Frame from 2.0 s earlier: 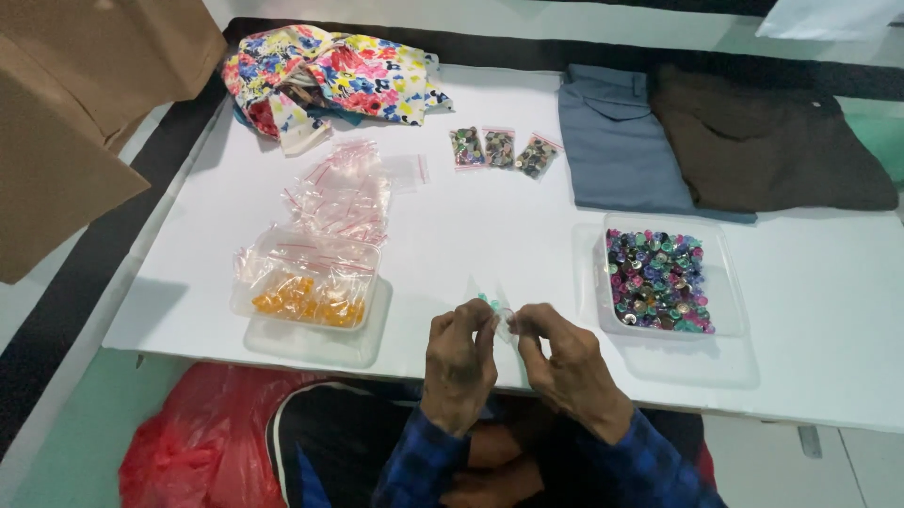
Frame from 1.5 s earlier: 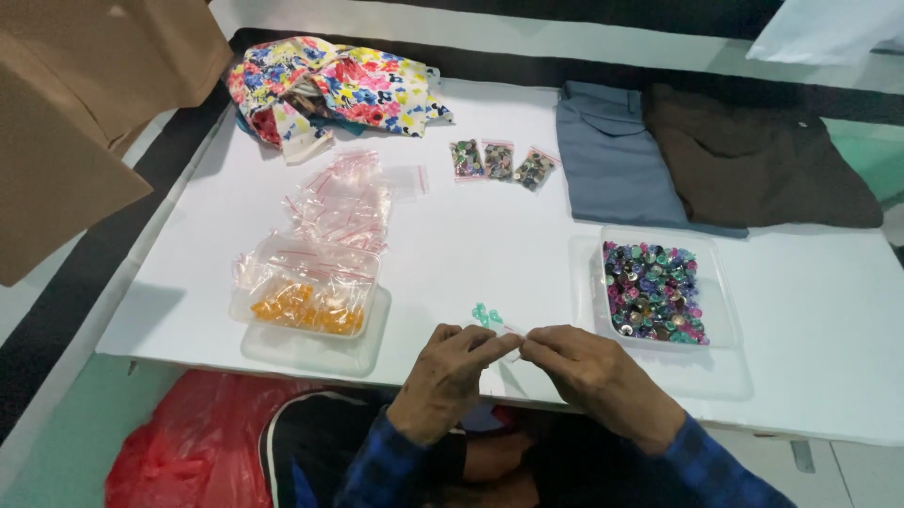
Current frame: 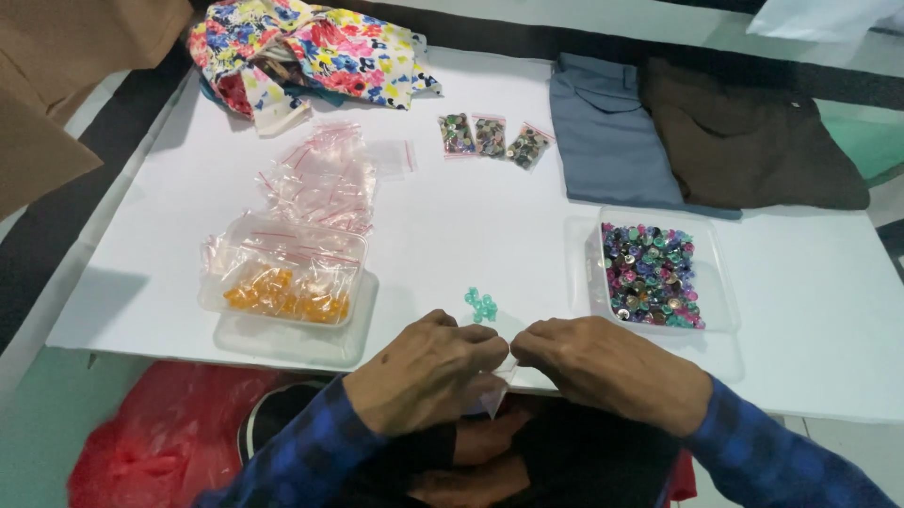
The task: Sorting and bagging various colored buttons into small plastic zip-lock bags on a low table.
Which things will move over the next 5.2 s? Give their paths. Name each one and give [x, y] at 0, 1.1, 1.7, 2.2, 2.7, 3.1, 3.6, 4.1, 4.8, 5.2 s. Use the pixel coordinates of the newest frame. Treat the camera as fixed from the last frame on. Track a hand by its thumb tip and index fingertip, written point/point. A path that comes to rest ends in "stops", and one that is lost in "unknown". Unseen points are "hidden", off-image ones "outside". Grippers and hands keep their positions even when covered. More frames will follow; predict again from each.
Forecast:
small clear zip-lock bag: [493, 387] [452, 309] [461, 306] [463, 307] [440, 310] [453, 312] [447, 310] [435, 306] [438, 313] [435, 313]
bunch of teal buttons: [480, 303] [480, 303] [480, 303] [480, 303] [480, 303] [480, 303] [480, 303] [480, 303] [464, 302] [462, 304]
left hand: [494, 384]/[478, 379] [437, 312]/[443, 303] [452, 300]/[459, 293] [461, 305]/[467, 298] [437, 297]/[446, 292] [453, 301]/[463, 294] [447, 295]/[455, 285] [431, 291]/[440, 284] [445, 296]/[453, 290] [444, 293]/[450, 285]
right hand: [537, 373]/[519, 362] [503, 312]/[497, 295] [521, 296]/[520, 281] [493, 296]/[487, 270] [504, 310]/[492, 297] [488, 303]/[476, 292] [492, 290]/[487, 263] [499, 319]/[483, 305] [481, 295]/[469, 282] [469, 293]/[462, 254]

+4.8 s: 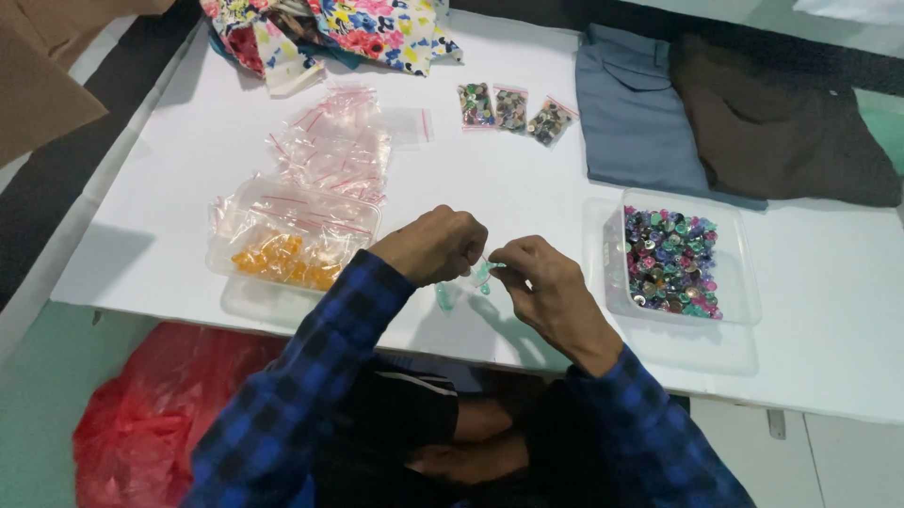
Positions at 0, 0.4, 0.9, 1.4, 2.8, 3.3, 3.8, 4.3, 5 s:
small clear zip-lock bag: [455, 286] [452, 287] [437, 279] [450, 280] [462, 284] [469, 287] [470, 298] [473, 291] [405, 240]
bunch of teal buttons: [483, 277] [480, 279] [482, 282] [439, 292] [454, 294] [462, 298] [463, 310] [467, 304] [402, 250]
left hand: [462, 270]/[471, 264] [462, 267]/[468, 259] [437, 265]/[440, 257] [452, 264]/[460, 256] [462, 268]/[474, 257] [471, 278]/[469, 253] [473, 279]/[466, 277] [467, 275]/[463, 272] [353, 272]/[342, 278]
right hand: [502, 271]/[490, 256] [490, 268]/[486, 227] [482, 291]/[475, 265] [512, 282]/[503, 268] [480, 282]/[480, 272] [492, 281]/[497, 241] [492, 280]/[484, 273] [484, 280]/[478, 255] [403, 233]/[403, 209]

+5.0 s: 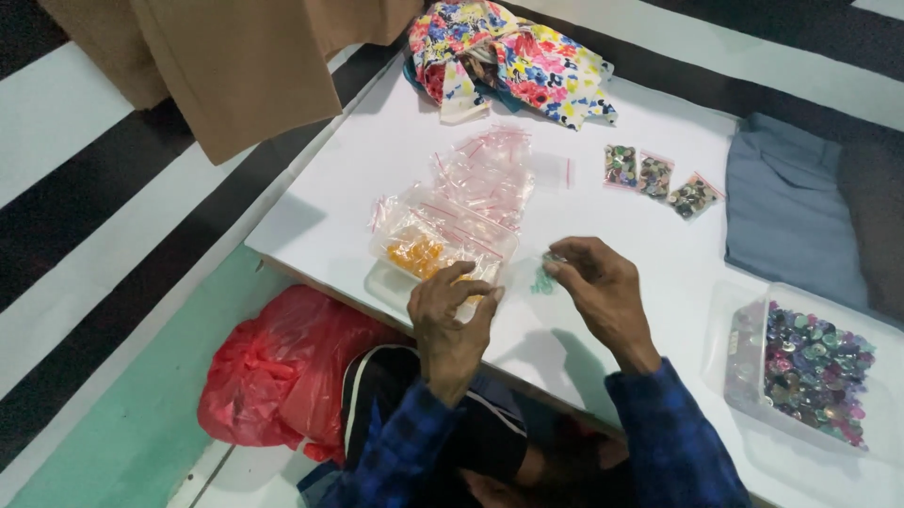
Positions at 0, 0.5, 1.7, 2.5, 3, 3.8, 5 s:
small clear zip-lock bag: [545, 275] [481, 249] [485, 254] [497, 269] stops
bunch of teal buttons: [542, 284] hidden [486, 255] [499, 271] stops
left hand: [503, 290]/[491, 293] [478, 298]/[477, 292] [478, 316]/[482, 300] [659, 382]/[678, 366] [810, 378]/[837, 371] [804, 390]/[816, 369] [799, 372]/[816, 359]
right hand: [550, 269]/[555, 249] [490, 236]/[473, 223] [486, 277]/[487, 262] [749, 354]/[748, 335] [844, 417]/[827, 395] [861, 394]/[845, 371] [868, 399]/[838, 386]

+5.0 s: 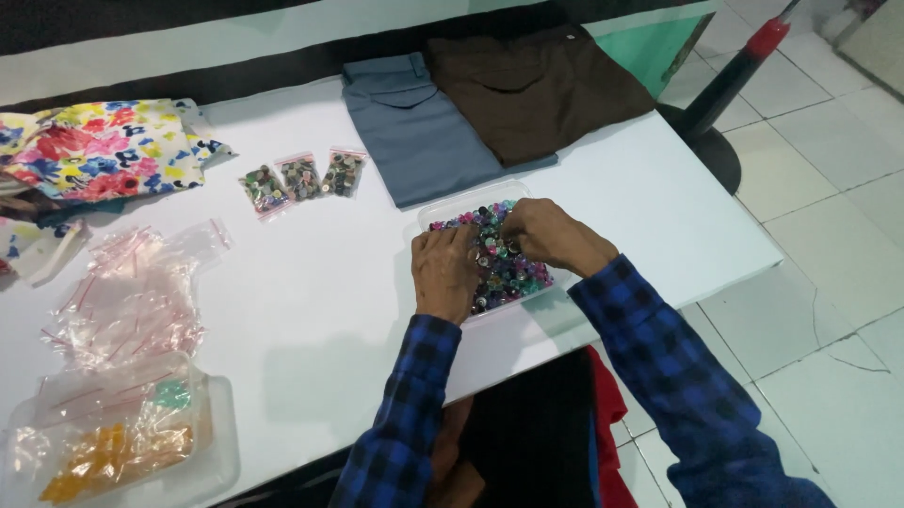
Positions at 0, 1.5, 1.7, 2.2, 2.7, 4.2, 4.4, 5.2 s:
bunch of teal buttons: hidden [486, 236] [487, 237] [484, 245] hidden hidden [510, 229] [341, 315]
left hand: [473, 250]/[475, 233] [479, 251]/[475, 232] [478, 252]/[478, 233] [482, 256]/[483, 235] [477, 256]/[482, 247] [499, 223]/[505, 215] [501, 233]/[509, 222] [333, 327]/[331, 317]
right hand: [517, 236]/[501, 238] [500, 237]/[485, 229] [501, 239]/[485, 226] [496, 245]/[485, 233] [526, 225]/[509, 217] [537, 221]/[525, 210] [520, 228]/[510, 216] [345, 322]/[330, 311]

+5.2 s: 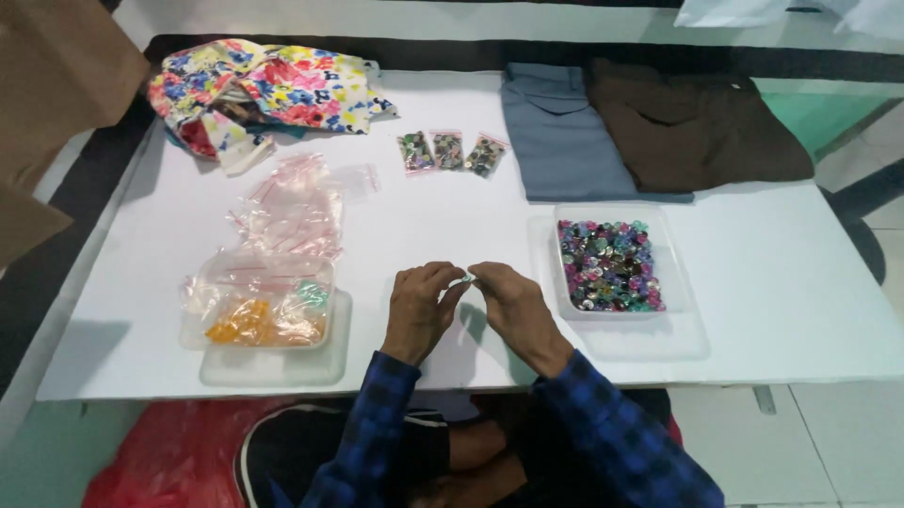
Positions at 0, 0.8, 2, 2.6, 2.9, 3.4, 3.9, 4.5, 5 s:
bunch of teal buttons: [468, 278] [449, 294] [460, 298] stops
left hand: [463, 285]/[464, 275] [446, 303]/[440, 289] [588, 268]/[606, 251] [586, 275]/[599, 261] [587, 269]/[603, 247] [603, 254]/[608, 236] [603, 247]/[610, 237] [596, 238]/[612, 224] [590, 241]/[606, 229]
right hand: [479, 282]/[469, 269] [453, 304]/[453, 279] [646, 245]/[620, 235] [675, 273]/[640, 267] [622, 255]/[610, 243] [628, 246]/[620, 246] [629, 241]/[614, 237] [658, 254]/[639, 249] [636, 247]/[620, 246]

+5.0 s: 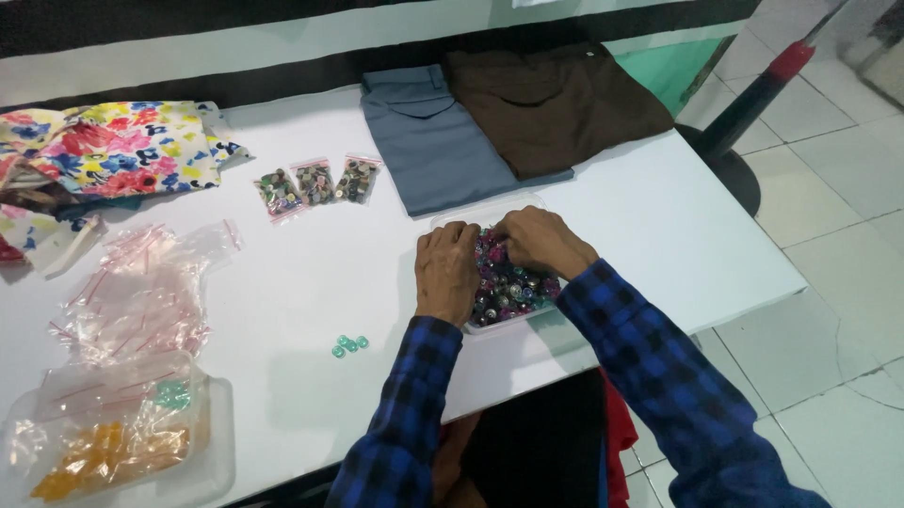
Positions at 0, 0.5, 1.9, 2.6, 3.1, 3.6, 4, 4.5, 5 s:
few teal buttons: hidden hidden hidden hidden [493, 240] [494, 241] [479, 248] [335, 370] [334, 375]
left hand: [466, 249]/[478, 233] [466, 247]/[478, 234] [468, 247]/[478, 241] [470, 245]/[477, 240] [489, 249]/[487, 241] [489, 249]/[489, 240] [482, 252]/[477, 245] [338, 373]/[338, 365] [332, 379]/[321, 358]
right hand: [514, 241]/[502, 243] [521, 232]/[501, 227] [514, 222]/[508, 221] [505, 235]/[502, 230] [503, 238]/[492, 239] [506, 244]/[494, 235] [489, 249]/[474, 237] [348, 382]/[328, 368] [342, 382]/[334, 359]

